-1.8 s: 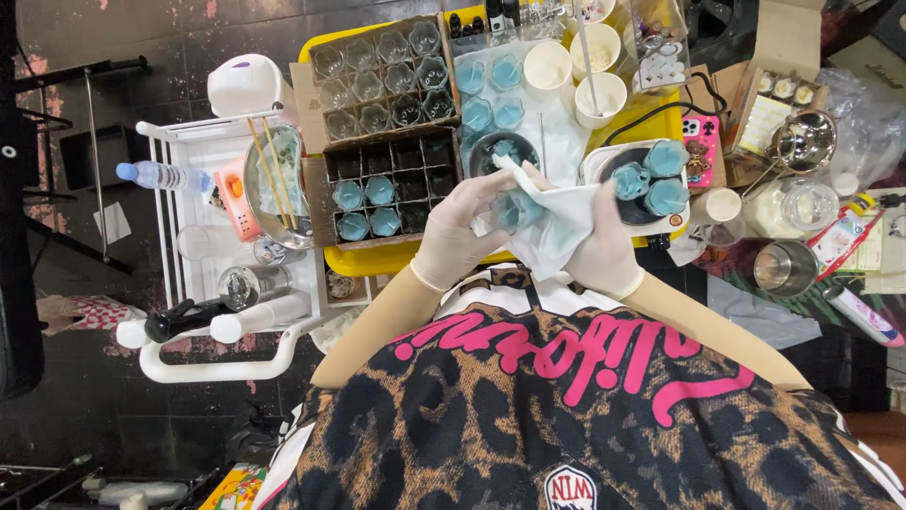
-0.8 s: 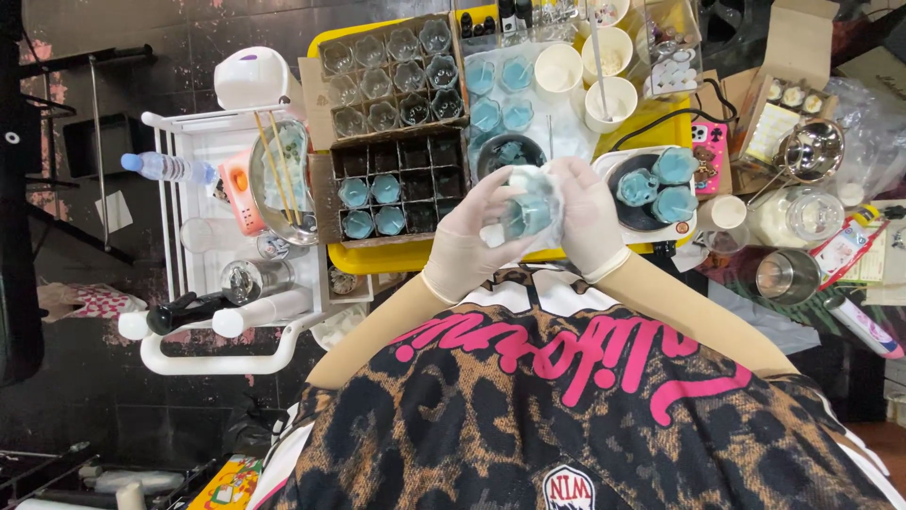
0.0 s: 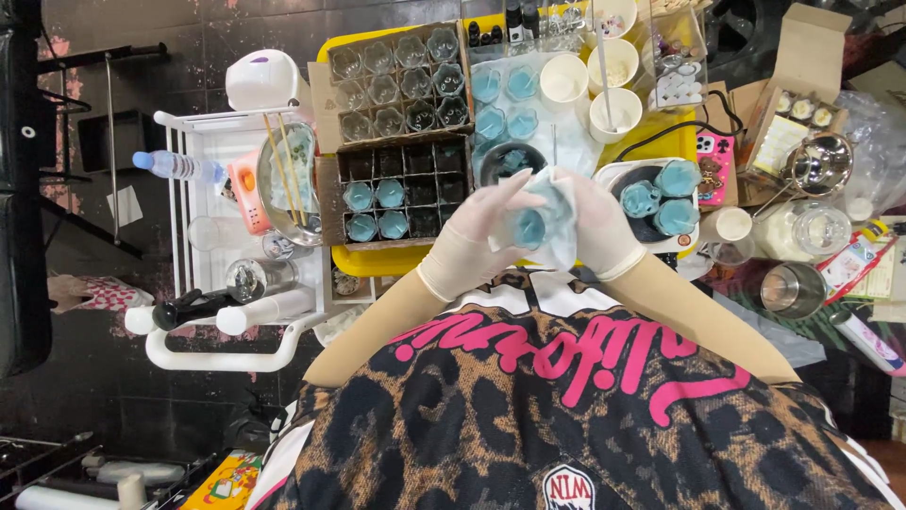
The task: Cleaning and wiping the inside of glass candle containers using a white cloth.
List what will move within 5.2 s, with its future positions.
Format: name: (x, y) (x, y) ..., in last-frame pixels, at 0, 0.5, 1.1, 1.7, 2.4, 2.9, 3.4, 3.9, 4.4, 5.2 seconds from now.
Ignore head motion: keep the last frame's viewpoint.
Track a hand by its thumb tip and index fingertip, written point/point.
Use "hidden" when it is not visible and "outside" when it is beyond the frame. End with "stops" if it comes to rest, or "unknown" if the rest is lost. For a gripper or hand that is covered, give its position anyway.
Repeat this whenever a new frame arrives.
white wiping cloth: (555, 220) (544, 212) (529, 215) (545, 236) (551, 236) (533, 202) (541, 210) (576, 240) hidden hidden
hexagonal glass with blue wax: (527, 227) (533, 222) (508, 210) (514, 213) (502, 199) (510, 210) (515, 210) (526, 147) (581, 131) (579, 131)
left hand: (526, 252)/(525, 168) (532, 246)/(526, 167) (526, 236)/(487, 152) (525, 241)/(502, 166) (523, 222)/(485, 144) (528, 233)/(522, 175) (520, 224)/(527, 186) (560, 164)/(551, 119) (602, 154)/(599, 116) (596, 147)/(592, 116)
right hand: (564, 177)/(539, 181) (538, 207)/(540, 187) (526, 226)/(514, 178) (553, 194)/(517, 181) (548, 227)/(535, 198) (531, 224)/(523, 184) (544, 198)/(530, 187) (571, 236)/(581, 242) (596, 234)/(598, 224) (592, 239)/(598, 228)

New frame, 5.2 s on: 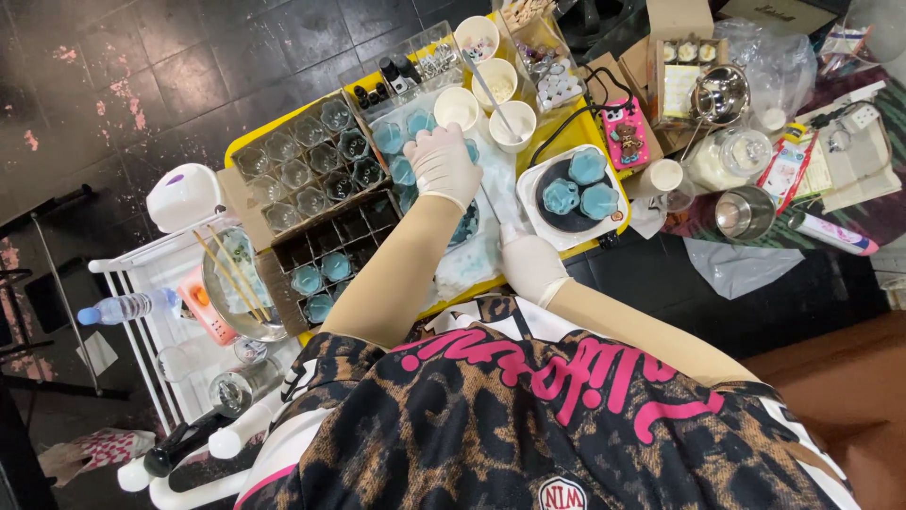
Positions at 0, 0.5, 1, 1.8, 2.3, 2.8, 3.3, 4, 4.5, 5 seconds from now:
white wiping cloth: hidden hidden (498, 248) (445, 275) (446, 286) (453, 285) (420, 286) (433, 307) (439, 302) (447, 303)
hexagonal glass with blue wax: (467, 150) (455, 158) (443, 165) stops
hexagonal glass with blue wax: (335, 266) (335, 266) (335, 266) (335, 266) (336, 271) (334, 269) (366, 263) (425, 246) stops
left hand: (470, 169)/(456, 144) (456, 152)/(454, 139) (427, 197)/(400, 183) (322, 299)/(297, 301) (316, 300)/(295, 300) (322, 304)/(294, 304) (324, 313)/(314, 302) (400, 302)/(372, 262) (398, 293)/(363, 252) (401, 289)/(371, 255)
right hand: (505, 251)/(506, 239) (506, 254)/(508, 244) (488, 260)/(505, 247) (430, 278)/(438, 266) (437, 285)/(442, 278) (445, 284)/(450, 277) (419, 266)/(415, 260) (408, 299)/(390, 248) (424, 300)/(408, 253) (433, 289)/(414, 258)

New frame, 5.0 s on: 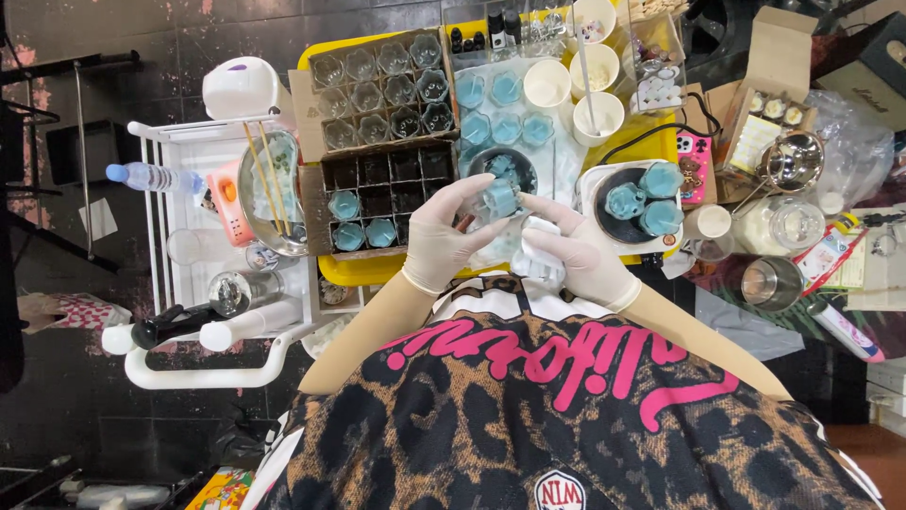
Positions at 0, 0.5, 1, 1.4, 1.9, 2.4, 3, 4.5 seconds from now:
white wiping cloth: (538, 255) (541, 248) (544, 245) (536, 245) (534, 239) (534, 231) (531, 235) (524, 240)
hexagonal glass with blue wax: (493, 200) (503, 207) (515, 206) (516, 200) (510, 195) (506, 190) (503, 191) (497, 191)
left hand: (502, 225)/(488, 181) (506, 224)/(503, 185) (517, 225)/(517, 183) (518, 219)/(518, 173) (520, 207)/(510, 166) (519, 208)/(500, 165) stops
right hand: (534, 236)/(517, 202) (533, 234)/(522, 204) (541, 226)/(535, 201) (534, 224)/(537, 191) (526, 226)/(534, 182) (529, 219)/(531, 175) (521, 225)/(525, 178) (514, 231)/(514, 184)

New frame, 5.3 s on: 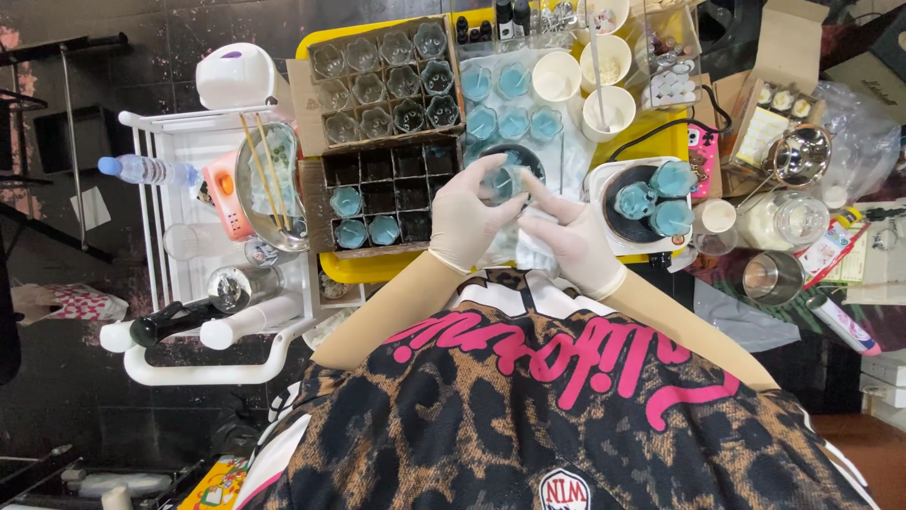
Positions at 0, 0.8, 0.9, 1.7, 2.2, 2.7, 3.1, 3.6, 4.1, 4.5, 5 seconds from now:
white wiping cloth: (534, 241) (536, 247) (536, 248) (555, 244) (549, 250) (551, 257) (550, 254) (550, 249) (549, 244) (538, 246) (540, 240)
hexagonal glass with blue wax: (500, 181) (511, 180) (511, 181) (514, 186) (513, 192) (478, 170) (487, 151) (485, 149) (509, 184) stops
left hand: (523, 198)/(502, 157) (527, 202)/(509, 160) (527, 202)/(511, 162) (519, 208)/(510, 163) (523, 213)/(513, 167) (493, 184)/(475, 159) (491, 150)/(486, 141) (492, 152)/(485, 143) (509, 213)/(513, 162) (512, 203)/(505, 162) (519, 204)/(505, 163)
right hand: (528, 226)/(523, 179) (529, 229)/(530, 172) (529, 229)/(527, 173) (545, 225)/(537, 170) (536, 233)/(520, 191) (547, 237)/(547, 181) (535, 240)/(534, 182) (548, 252)/(534, 204) (541, 219)/(542, 170) (525, 235)/(544, 168) (527, 233)/(535, 177)

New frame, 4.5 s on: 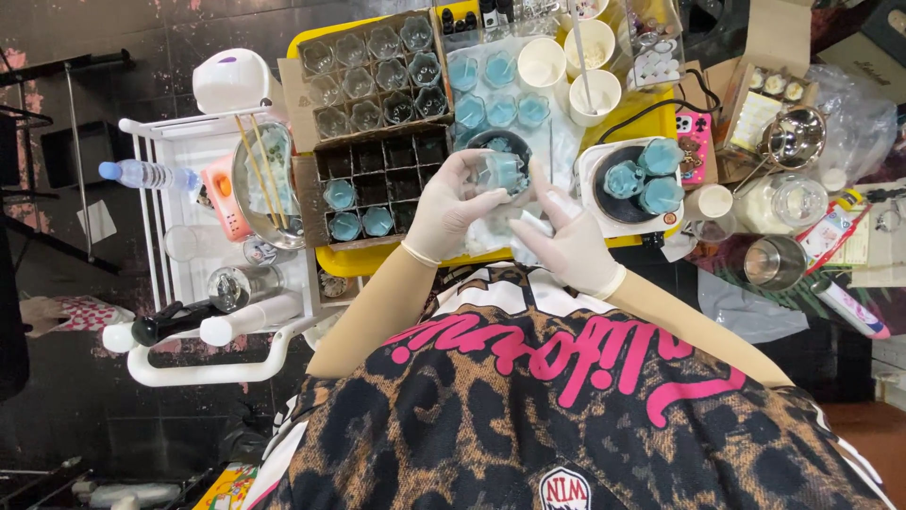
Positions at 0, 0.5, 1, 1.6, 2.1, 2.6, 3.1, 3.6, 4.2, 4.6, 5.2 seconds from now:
white wiping cloth: (529, 238) (532, 232) (530, 232) (519, 244) (531, 246) (542, 249) (552, 251) (535, 256) (533, 263) (536, 253) (544, 253)
hexagonal glass with blue wax: (497, 171) (498, 174) (498, 179) (499, 178) (467, 152) (472, 153) (481, 169) (495, 187) stops
left hand: (501, 196)/(493, 156) (509, 197)/(493, 157) (513, 198)/(496, 158) (507, 200)/(495, 162) (474, 158)/(463, 143) (475, 151)/(471, 152) (487, 188)/(480, 146) (501, 212)/(497, 168) (508, 216)/(502, 168) (507, 218)/(498, 166) (498, 217)/(480, 147)
right hand: (516, 228)/(532, 159) (518, 226)/(523, 169) (515, 226)/(516, 177) (505, 226)/(497, 185) (535, 219)/(547, 165) (549, 238)/(536, 180) (548, 226)/(541, 179) (531, 237)/(535, 173) (528, 240)/(528, 179) (529, 235)/(522, 177) (539, 233)/(529, 179)

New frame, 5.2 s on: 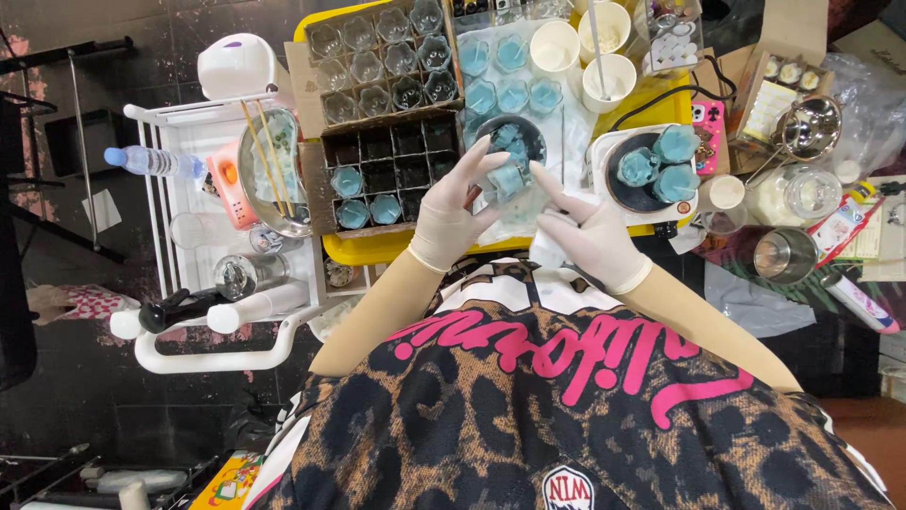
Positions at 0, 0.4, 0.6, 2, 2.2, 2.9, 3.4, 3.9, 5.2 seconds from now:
white wiping cloth: (549, 244) (539, 244) (533, 248) (580, 248) (581, 248) (580, 247) (583, 248) (560, 255) (567, 256)
left hand: (503, 206)/(485, 134) (513, 207)/(485, 133) (516, 208)/(477, 132) (509, 210)/(514, 169) (506, 211)/(515, 171) (512, 204)/(513, 161) (498, 201)/(513, 160) (513, 195)/(503, 141) (513, 203)/(502, 148)
right hand: (544, 223)/(535, 168) (530, 229)/(523, 169) (523, 234)/(515, 177) (570, 206)/(543, 216) (573, 207)/(533, 197) (561, 233)/(553, 219) (571, 206)/(528, 192) (554, 226)/(542, 173) (569, 226)/(551, 194)

